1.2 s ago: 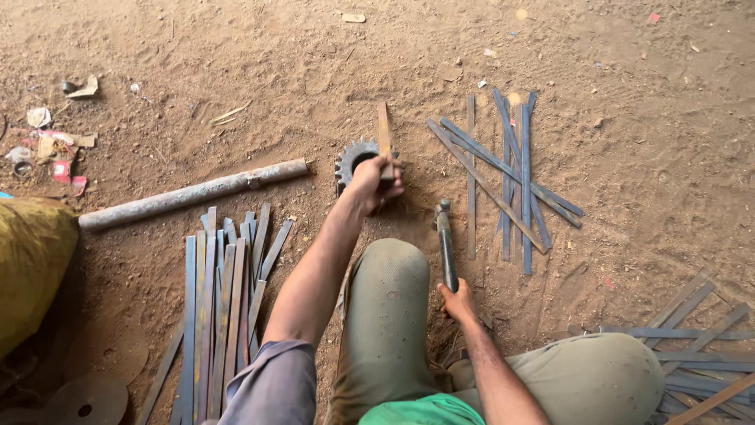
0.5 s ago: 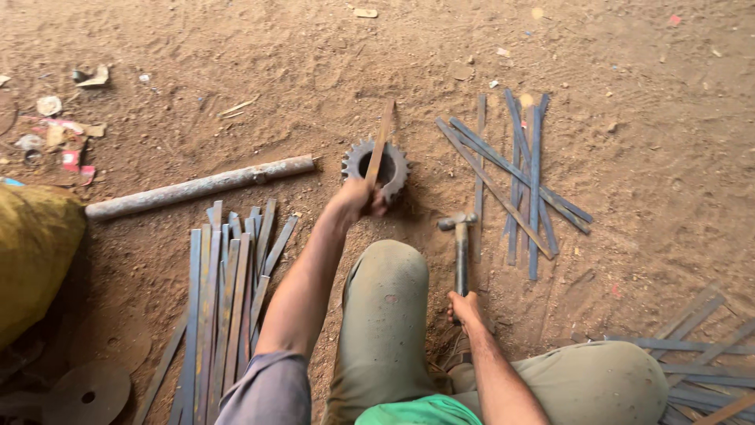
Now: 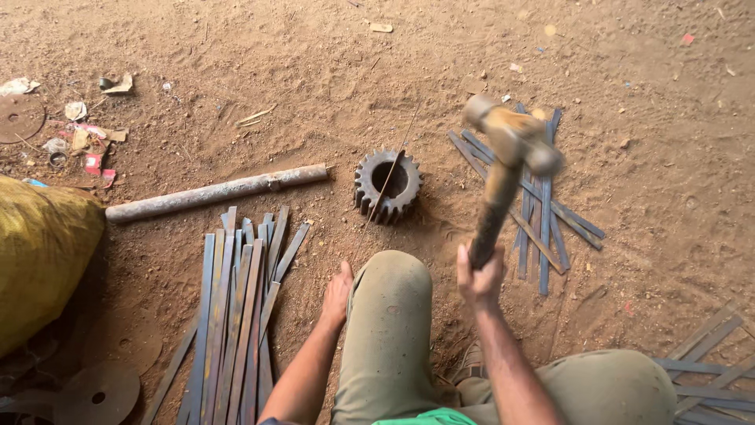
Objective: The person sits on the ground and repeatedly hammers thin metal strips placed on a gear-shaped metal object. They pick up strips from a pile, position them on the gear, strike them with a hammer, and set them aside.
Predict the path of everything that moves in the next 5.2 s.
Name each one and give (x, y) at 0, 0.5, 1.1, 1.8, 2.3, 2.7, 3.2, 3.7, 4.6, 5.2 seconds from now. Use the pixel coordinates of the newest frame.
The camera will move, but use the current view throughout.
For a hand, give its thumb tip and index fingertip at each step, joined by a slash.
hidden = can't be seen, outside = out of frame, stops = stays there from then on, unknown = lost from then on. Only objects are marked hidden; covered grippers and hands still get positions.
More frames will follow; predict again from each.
ball-peen hammer: (499, 189) (457, 212) (474, 270) (477, 277) (472, 276) (465, 274) (457, 271) (459, 274) (460, 266) (397, 185)
rusty flat metal strip: (389, 177) (385, 190) (416, 4) (375, 188) (376, 172) (404, 144) (390, 140) (378, 167) (366, 169) (361, 159)
left hand: (345, 263)/(350, 292) (342, 277)/(345, 296) (382, 128)/(390, 132) (373, 237)/(376, 248) (380, 210)/(373, 214) (398, 160)/(415, 164) (385, 154)/(396, 159) (375, 198)/(386, 203) (357, 213)/(364, 219) (352, 239)/(357, 250)
right hand: (462, 251)/(471, 250) (443, 277)/(453, 272) (456, 302)/(470, 299) (464, 304)/(468, 309) (459, 313)/(470, 312) (450, 294)/(455, 304) (445, 282)/(442, 289) (445, 287)/(447, 292) (443, 290)/(450, 290) (409, 236)/(418, 233)

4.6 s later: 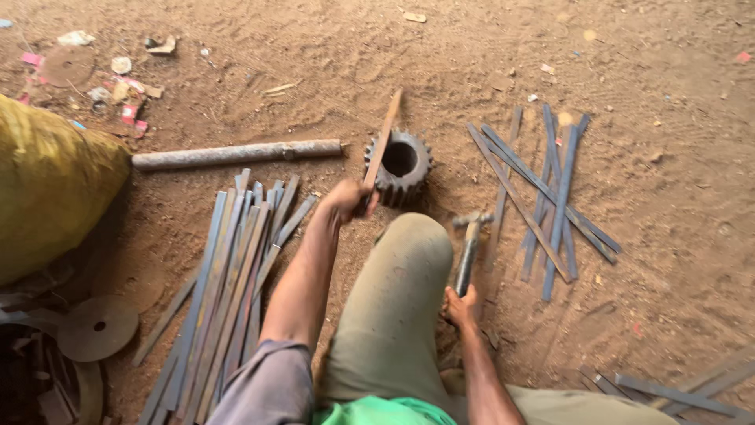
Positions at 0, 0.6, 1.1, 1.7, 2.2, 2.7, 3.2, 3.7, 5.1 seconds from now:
ball-peen hammer: (466, 260) (411, 165) (473, 257) (475, 256) (476, 282) (475, 282) (478, 288) (480, 289) (471, 294)
rusty flat metal strip: (382, 142) (383, 140) (389, 136) (449, 168) (514, 204) stops
gray-brown flat metal strip: hidden hidden hidden hidden (242, 317) (242, 317) (242, 317) (250, 313) (262, 266)
left hand: (368, 188)/(374, 195) (362, 219)/(366, 231) (378, 202)/(364, 204) (418, 207)/(408, 208) (229, 363)/(199, 365) (231, 369)/(209, 375) (255, 376)/(230, 390) (250, 375)/(236, 386) (273, 334)/(274, 348)
right hand: (445, 281)/(453, 283) (416, 216)/(427, 217) (461, 293)/(476, 286) (465, 289)/(489, 280) (460, 281)/(471, 274) (459, 278)/(465, 275) (465, 278)/(464, 278) (469, 284)/(469, 290) (457, 298)/(465, 305)

